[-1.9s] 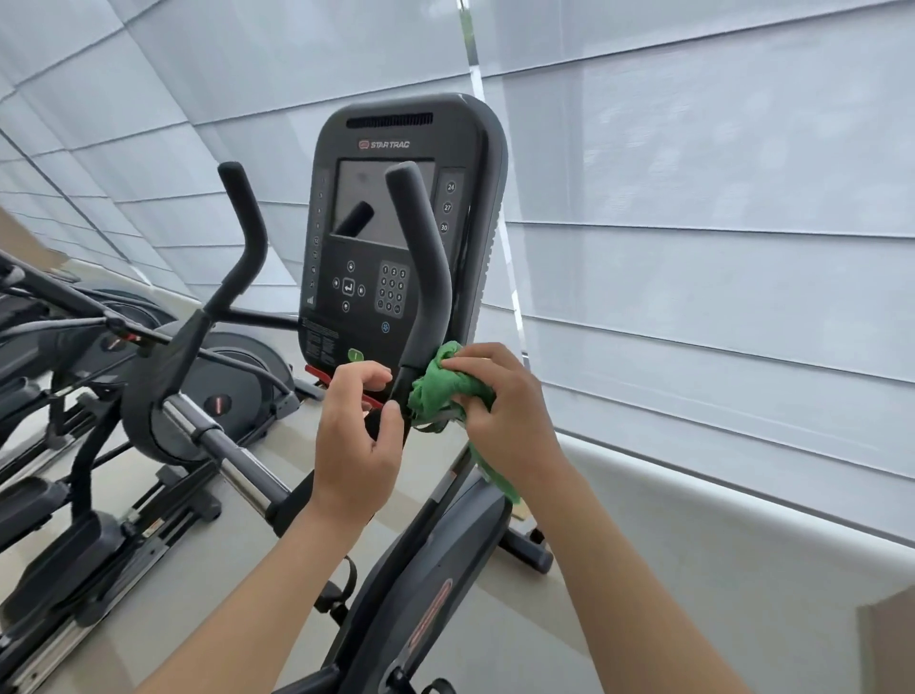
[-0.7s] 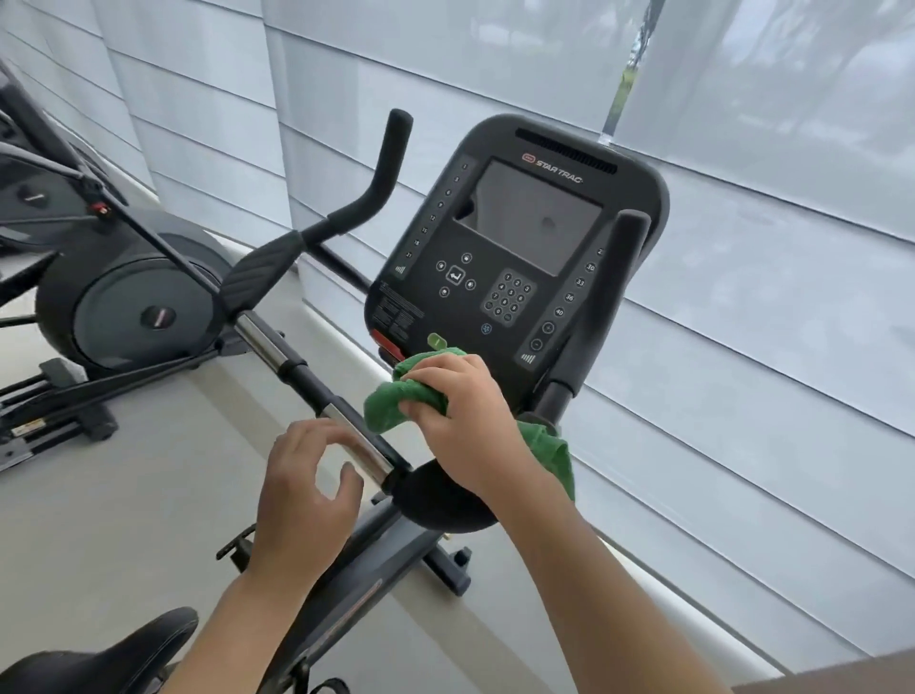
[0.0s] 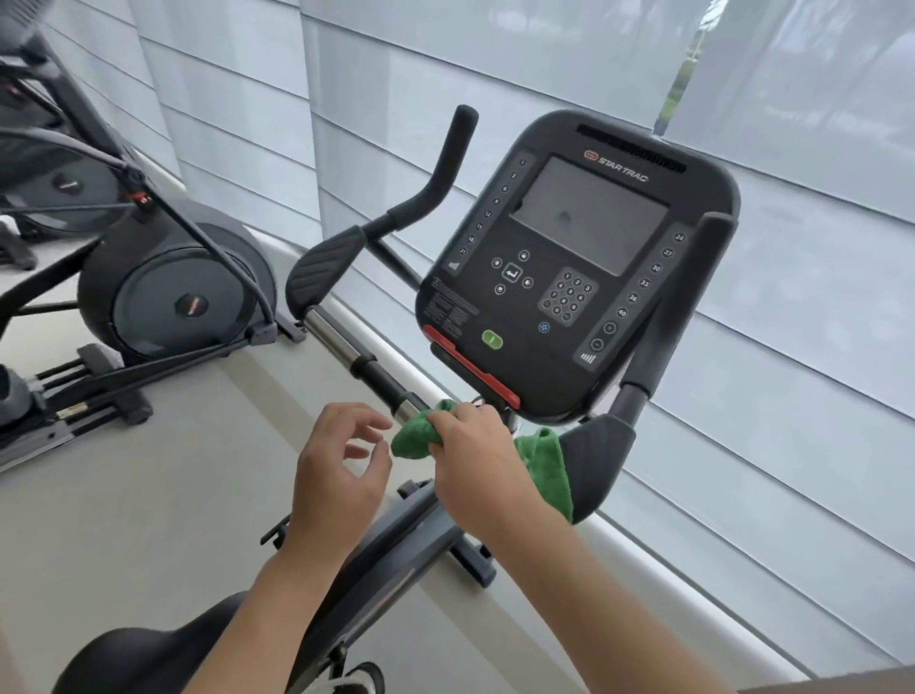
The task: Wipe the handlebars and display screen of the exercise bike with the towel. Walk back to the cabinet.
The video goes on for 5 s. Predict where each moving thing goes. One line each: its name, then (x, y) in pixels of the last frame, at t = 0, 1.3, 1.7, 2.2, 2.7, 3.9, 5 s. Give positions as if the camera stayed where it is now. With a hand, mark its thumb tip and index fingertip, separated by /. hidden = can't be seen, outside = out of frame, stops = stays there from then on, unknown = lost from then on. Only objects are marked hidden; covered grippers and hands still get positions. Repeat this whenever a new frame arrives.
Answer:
green towel: (479, 446) (423, 434) (444, 458) (449, 544) outside hidden hidden
left hand: (384, 445)/(388, 425) (329, 475)/(347, 467) (430, 483)/(407, 420) (387, 552)/(409, 530) outside unknown
right hand: (444, 444)/(429, 421) (423, 415)/(433, 414) (440, 460)/(449, 429) (470, 577)/(440, 507) outside unknown

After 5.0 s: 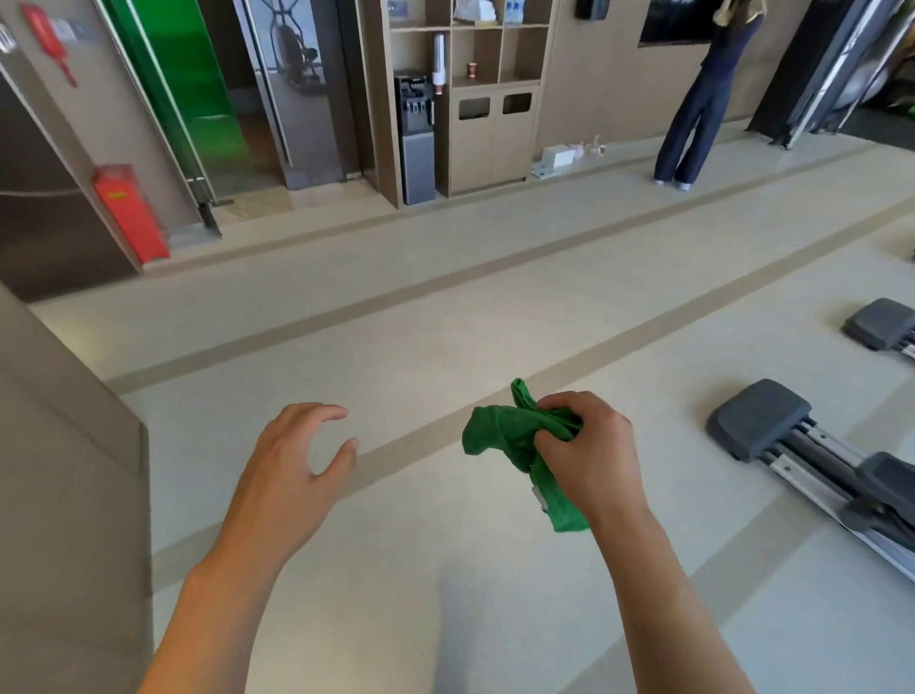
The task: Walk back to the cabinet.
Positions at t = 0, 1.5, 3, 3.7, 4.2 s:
green towel: (526, 446) (421, 221) (485, 140) (486, 126) (507, 112)
left hand: (351, 444)/(348, 418) (325, 214)/(329, 204) (435, 128)/(436, 124) (449, 112)/(451, 109) (476, 99)/(476, 96)
right hand: (551, 437)/(537, 408) (437, 216)/(430, 201) (495, 137)/(491, 128) (495, 123)/(492, 115) (514, 109)/(510, 102)

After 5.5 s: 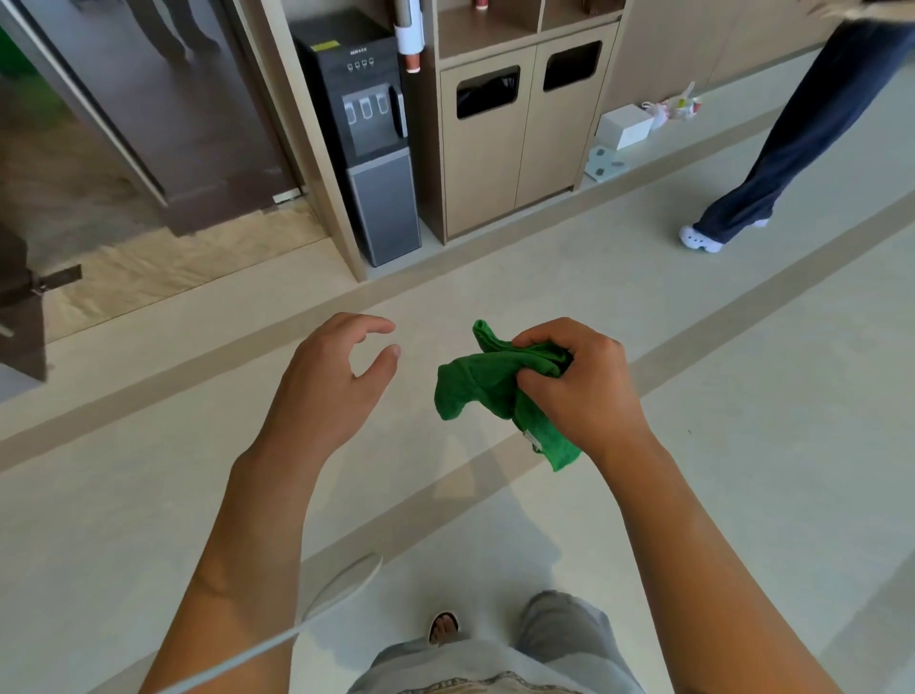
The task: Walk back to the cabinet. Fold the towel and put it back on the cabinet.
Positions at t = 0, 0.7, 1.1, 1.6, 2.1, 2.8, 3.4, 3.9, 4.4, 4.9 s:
green towel: (506, 389) (540, 204) (524, 173) (454, 106) (413, 68) (422, 10) outside outside outside outside
left hand: (391, 346)/(393, 325) (452, 184)/(451, 174) (443, 158)/(442, 149) (368, 90)/(369, 83) (342, 55)/(345, 47) outside outside outside outside outside
right hand: (533, 374)/(516, 350) (556, 189)/(544, 170) (538, 163)/(528, 145) (467, 99)/(456, 81) (427, 60)/(417, 44) (430, 2)/outside outside outside outside outside

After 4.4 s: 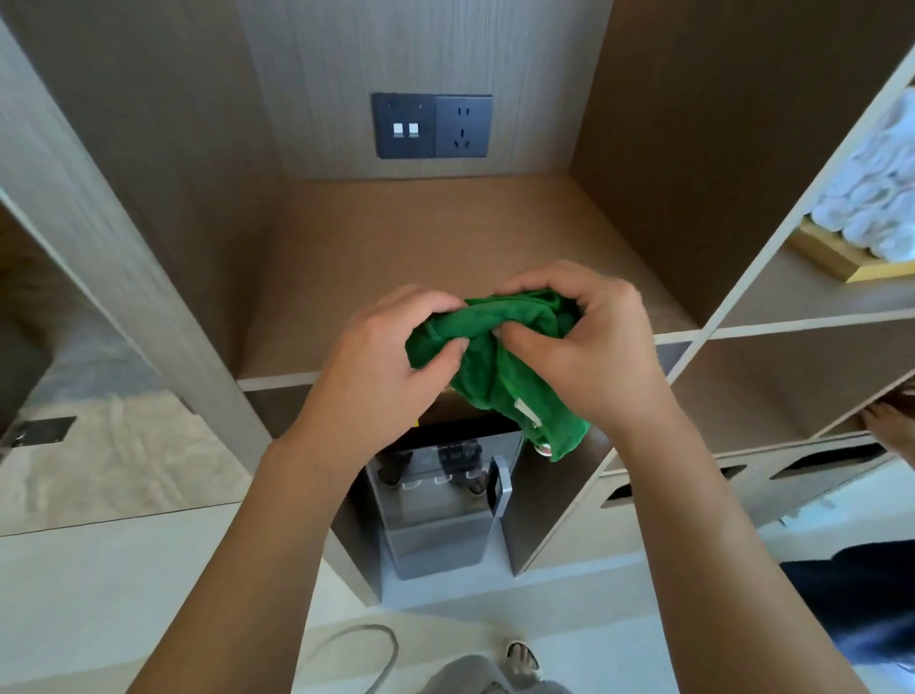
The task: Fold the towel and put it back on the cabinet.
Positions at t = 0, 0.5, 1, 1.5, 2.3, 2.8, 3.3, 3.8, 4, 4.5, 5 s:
green towel: (497, 363) (490, 241) (471, 257) (471, 253) (471, 244) (451, 281) (480, 347) (485, 340) (486, 348) (476, 309) (463, 283)
left hand: (457, 344)/(465, 317) (409, 210)/(419, 179) (422, 227)/(423, 205) (415, 208)/(423, 209) (354, 181)/(364, 171) (388, 274)/(399, 274) (391, 239)/(389, 267) (376, 266)/(376, 267) (378, 246)/(360, 265) (321, 187)/(326, 220) (338, 144)/(346, 178)
right hand: (510, 328)/(502, 298) (523, 193)/(520, 174) (502, 202)/(504, 199) (498, 181)/(499, 197) (523, 168)/(520, 176) (458, 239)/(461, 249) (519, 214)/(522, 228) (564, 209)/(558, 221) (562, 216)/(555, 221) (580, 143)/(563, 169) (572, 128)/(558, 153)

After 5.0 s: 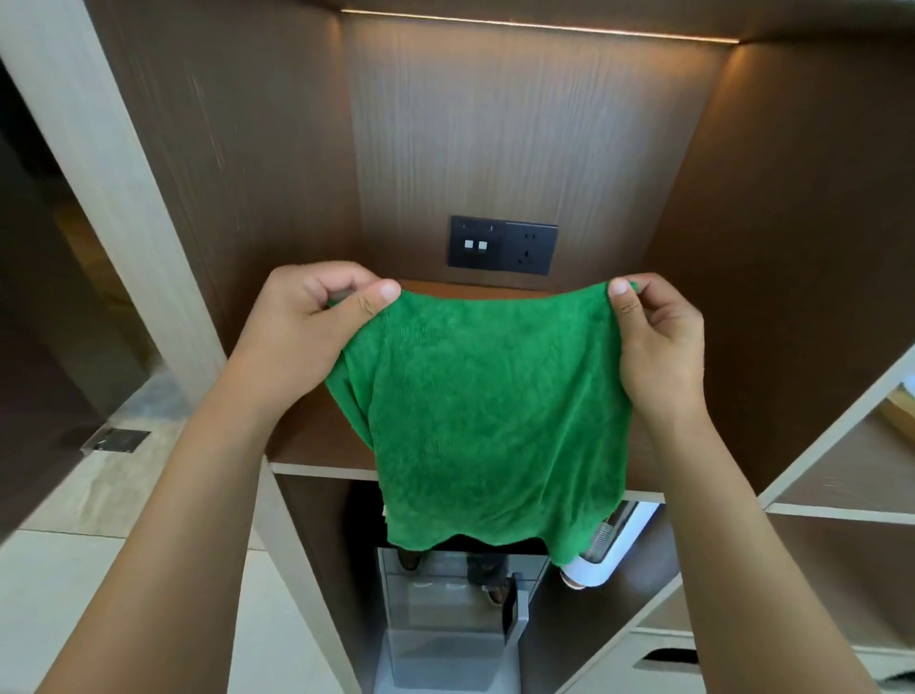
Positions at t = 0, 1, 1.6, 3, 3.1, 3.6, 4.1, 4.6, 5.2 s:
green towel: (489, 415) (475, 462) (507, 472) (499, 454) (498, 463) (505, 500) (492, 429) (494, 446) (505, 389)
left hand: (394, 286)/(397, 311) (351, 382)/(341, 403) (406, 381)/(395, 380) (354, 335)/(379, 325) (372, 349)/(397, 343) (368, 407)/(388, 404) (384, 345)/(410, 340) (488, 429)/(466, 387) (496, 351)/(482, 323)
right hand: (619, 283)/(603, 303) (585, 315)/(580, 345) (614, 357)/(612, 357) (658, 370)/(649, 363) (646, 382)/(636, 379) (633, 414)/(631, 429) (593, 346)/(593, 355) (510, 413)/(518, 374) (507, 349)/(518, 322)

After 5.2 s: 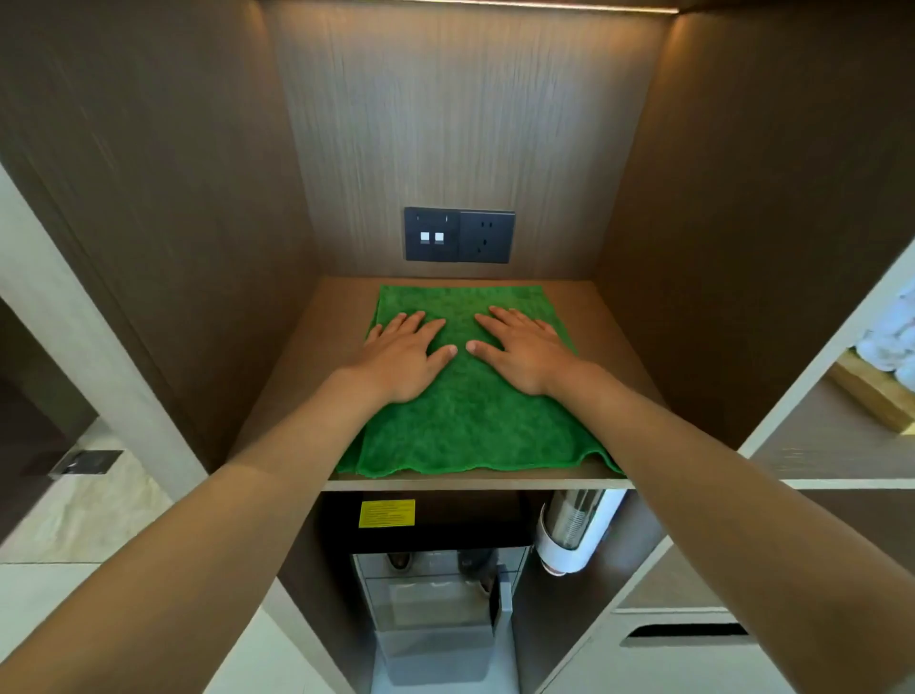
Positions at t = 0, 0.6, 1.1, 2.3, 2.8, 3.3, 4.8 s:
green towel: (469, 384) (470, 374) (469, 371) (470, 385) (465, 391) (454, 395) (452, 409)
left hand: (456, 345)/(442, 317) (440, 477)/(435, 451) (389, 413)/(401, 407) (325, 470)/(367, 469) (537, 433)/(543, 390) (513, 447)/(530, 402) (435, 359)/(425, 328)
right hand: (468, 342)/(479, 314) (476, 459)/(473, 442) (531, 445)/(510, 414) (644, 471)/(593, 462) (559, 318)/(552, 322) (546, 295)/(551, 303) (511, 309)/(507, 305)

